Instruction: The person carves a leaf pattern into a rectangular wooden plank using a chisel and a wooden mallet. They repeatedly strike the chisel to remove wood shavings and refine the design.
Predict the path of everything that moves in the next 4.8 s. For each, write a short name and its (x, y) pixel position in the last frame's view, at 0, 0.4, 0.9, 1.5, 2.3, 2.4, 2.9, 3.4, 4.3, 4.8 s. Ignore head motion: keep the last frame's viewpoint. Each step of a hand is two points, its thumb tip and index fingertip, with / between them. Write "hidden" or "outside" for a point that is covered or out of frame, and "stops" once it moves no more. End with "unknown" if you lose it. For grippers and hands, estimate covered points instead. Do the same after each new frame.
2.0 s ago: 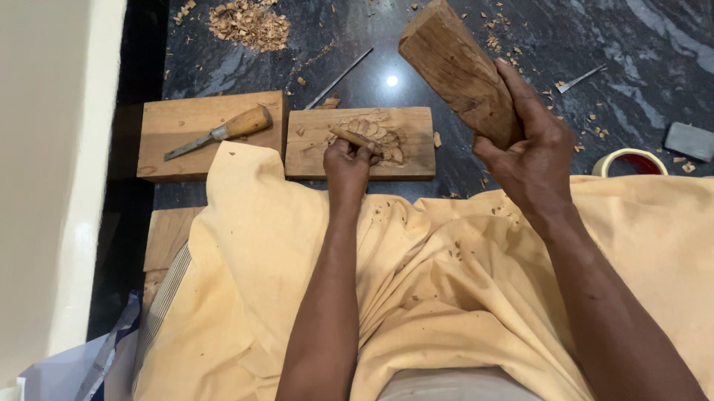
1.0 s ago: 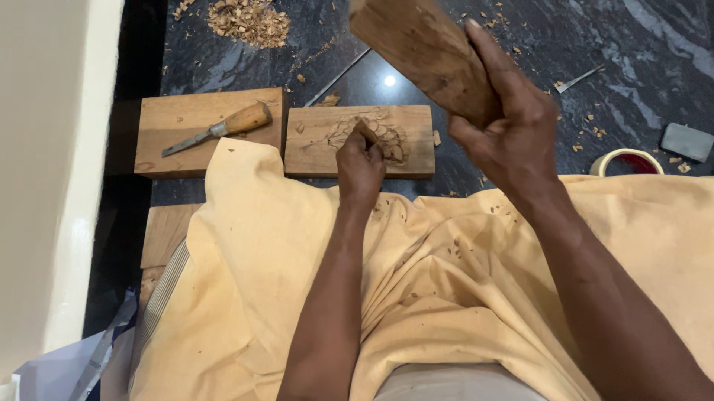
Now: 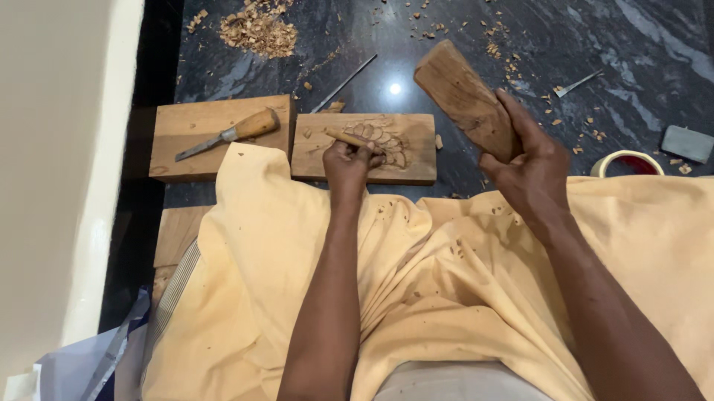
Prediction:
wooden block mallet: (469, 102) (444, 82) (434, 118) (468, 147) (469, 139) (467, 131) stops
small carving chisel with thin wooden handle: (351, 139) (360, 138) (344, 142) (284, 139) (262, 143) (261, 144) (272, 126) (278, 85) (242, 85) (242, 87)
wooden plank with carved leaf pattern: (365, 148) (365, 148) (365, 148) (365, 148) (365, 148) (365, 148) (356, 142) (361, 128) (351, 132) (351, 132)
left hand: (372, 143)/(371, 139) (371, 147)/(374, 142) (360, 145)/(358, 139) (296, 129)/(300, 127) (275, 137)/(284, 134) (272, 137)/(283, 136) (289, 122)/(295, 128) (289, 81)/(300, 95) (260, 88)/(264, 80) (253, 84)/(265, 83)
right hand: (481, 156)/(500, 90) (464, 141)/(486, 65) (462, 163)/(466, 100) (463, 176)/(474, 157) (468, 171)/(486, 138) (462, 166)/(483, 126) (421, 164)/(429, 126) (430, 146)/(429, 114) (479, 148)/(486, 143) (465, 178)/(481, 135)

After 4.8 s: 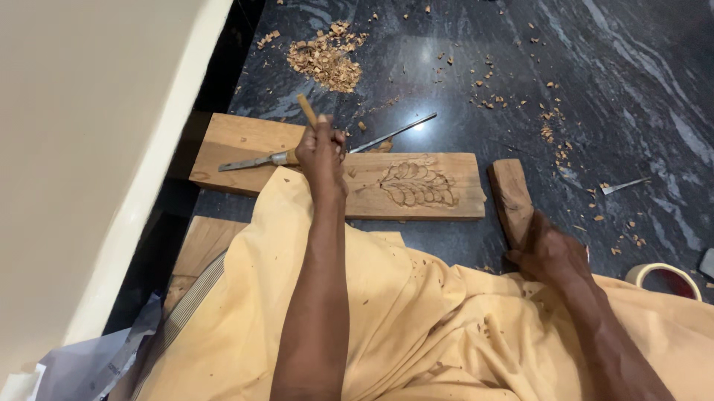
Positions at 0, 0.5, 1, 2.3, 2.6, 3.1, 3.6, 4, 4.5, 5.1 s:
wooden block mallet: (514, 212) (515, 227) (506, 227) (579, 199) (600, 213) (544, 221) (572, 224) (565, 221) (555, 219) (555, 222)
small carving chisel with thin wooden handle: (312, 118) (329, 120) (349, 128) (501, 145) (527, 161) (491, 152) (529, 172) (515, 192) stops
large flat chisel with thick wooden handle: (279, 158) (279, 158) (279, 158) (279, 158) (279, 158) (279, 158) (279, 158) (279, 158) (280, 154) (314, 100)
left hand: (323, 118)/(335, 120) (343, 120)/(348, 117) (361, 130)/(368, 124) (499, 147)/(502, 139) (504, 170)/(522, 143) (476, 172)/(485, 135) (530, 187)/(528, 174) (456, 153)/(467, 135) (301, 148)/(307, 138) (355, 77)/(332, 71)
right hand: (508, 256)/(531, 216) (498, 263)/(514, 235) (489, 267)/(516, 222) (561, 237)/(574, 209) (589, 247)/(589, 228) (531, 238)/(534, 233) (558, 235)/(556, 235) (552, 229)/(552, 238) (533, 235)/(537, 243) (425, 237)/(464, 164)

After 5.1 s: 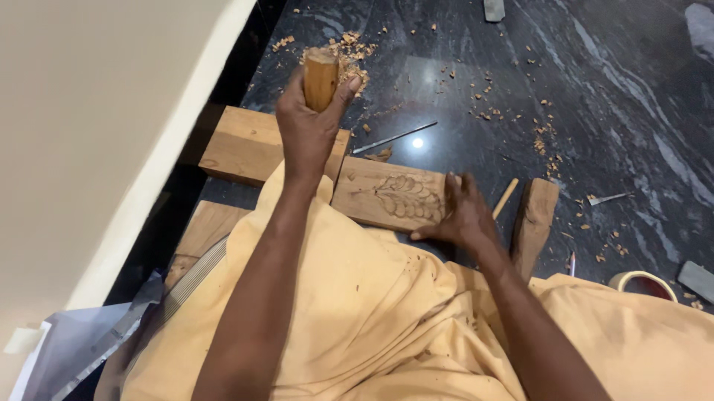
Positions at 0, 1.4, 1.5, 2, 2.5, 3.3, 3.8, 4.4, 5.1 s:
wooden block mallet: (533, 227) (530, 220) (527, 219) (522, 217) (505, 166) (477, 79) (529, 67) (503, 221) (487, 208)
large flat chisel with thick wooden handle: (320, 100) (410, 112) (410, 112) (424, 112) (423, 114) (425, 124) (430, 126) (383, 97) (387, 105)
wooden plank with carved leaf pattern: (399, 198) (401, 177) (401, 177) (401, 177) (401, 177) (401, 177) (401, 177) (404, 190) (408, 203)
left hand: (356, 83)/(336, 78) (429, 80)/(424, 88) (430, 80)/(424, 86) (453, 94)/(447, 88) (450, 94)/(443, 92) (453, 99)/(444, 92) (456, 104)/(451, 104) (396, 64)/(390, 65) (395, 67)/(390, 72)
right hand: (414, 239)/(452, 173) (515, 244)/(521, 231) (512, 243)/(521, 227) (508, 241)/(517, 225) (557, 127)/(579, 92) (510, 93)/(518, 71) (511, 67)/(508, 65) (488, 253)/(505, 236) (470, 245)/(487, 230)

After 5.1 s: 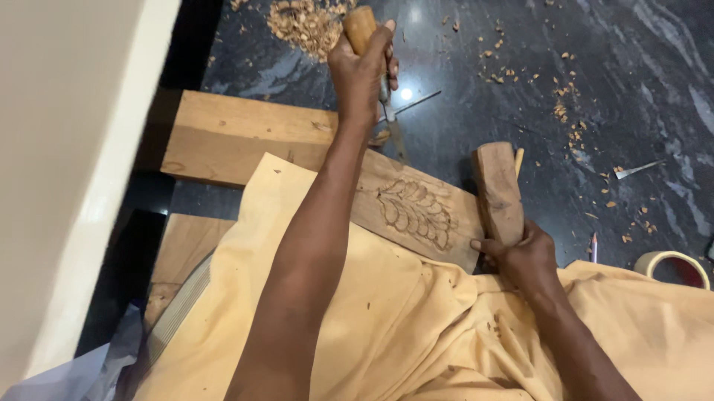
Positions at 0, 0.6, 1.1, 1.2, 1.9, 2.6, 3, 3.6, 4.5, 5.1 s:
wooden block mallet: (500, 200) (495, 194) (494, 194) (491, 191) (489, 189) (490, 189) (625, 65) (473, 25) (563, 42) (649, 59)
large flat chisel with thick wooden handle: (382, 86) (389, 91) (394, 92) (401, 92) (387, 91) (396, 94) (421, 96) (419, 98) (423, 107) (420, 100)
left hand: (390, 26)/(383, 33) (403, 38)/(395, 41) (408, 42)/(399, 43) (418, 47)/(408, 43) (399, 39)/(389, 34) (420, 37)/(411, 53) (458, 60)/(449, 41) (447, 58)/(438, 55) (449, 71)/(442, 68) (450, 44)/(436, 58)
right hand: (477, 241)/(496, 221) (472, 238)/(492, 217) (472, 236)/(490, 217) (475, 233)/(497, 212) (470, 230)/(497, 210) (471, 230)/(497, 212) (552, 121)/(596, 89) (522, 58)/(544, 23) (504, 45)/(526, 12) (579, 102)/(649, 57)

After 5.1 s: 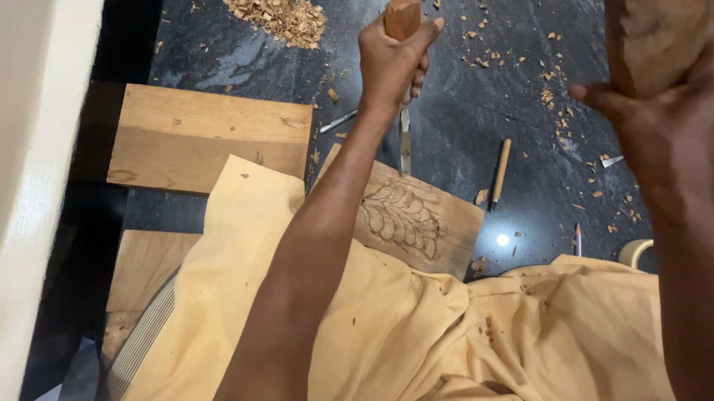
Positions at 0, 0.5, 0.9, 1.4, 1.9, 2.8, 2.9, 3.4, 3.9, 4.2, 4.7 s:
wooden block mallet: (656, 47) (644, 40) (635, 36) (626, 31) (651, 65) (709, 49) (572, 45) (570, 58) (563, 63) (571, 67) (624, 158)
large flat chisel with thick wooden handle: (405, 87) (426, 94) (437, 100) (443, 105) (417, 79) (459, 106) (457, 110) (467, 116) (465, 115) (455, 114) (460, 99)
left hand: (439, 23)/(423, 38) (466, 53)/(464, 39) (480, 65)/(476, 57) (485, 80)/(483, 65) (458, 17)/(440, 37) (499, 76)/(501, 47) (503, 82)/(502, 55) (512, 95)/(508, 75) (507, 101)/(506, 78) (498, 108)/(504, 84) (524, 50)/(509, 29)
right hand: (577, 93)/(655, 45) (610, 49)/(632, 40) (577, 22)/(563, 28) (569, 60)/(612, 31) (578, 124)/(647, 82) (601, 103)/(663, 57) (591, 86)/(646, 37) (576, 95)/(625, 43) (565, 110)/(612, 58) (570, 129)/(614, 76) (568, 213)/(612, 194)

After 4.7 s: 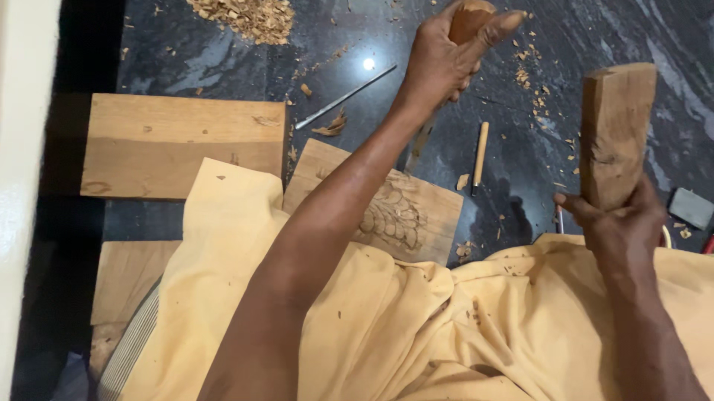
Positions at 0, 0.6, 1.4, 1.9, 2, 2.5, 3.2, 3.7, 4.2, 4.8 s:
wooden block mallet: (616, 139) (619, 137) (677, 70) (672, 93) (665, 108) (675, 113) (650, 71) (643, 130) (648, 127) (646, 54)
large flat chisel with thick wooden handle: (444, 87) (446, 90) (480, 118) (464, 103) (458, 86) (449, 99) (466, 113) (430, 95) (422, 91) (441, 99)
left hand: (507, 31)/(492, 11) (511, 45)/(493, 31) (526, 103)/(526, 68) (510, 87)/(513, 57) (521, 53)/(507, 22) (495, 68)/(493, 34) (510, 99)/(514, 64) (490, 45)/(477, 45) (480, 46)/(465, 45) (489, 73)/(487, 51)
right hand: (561, 199)/(605, 177) (571, 187)/(611, 169) (585, 115)/(626, 71) (605, 151)/(625, 152) (600, 166)/(635, 157) (608, 134)/(626, 144) (550, 137)/(594, 77) (568, 185)/(631, 156) (572, 186)/(633, 157) (584, 87)/(601, 85)

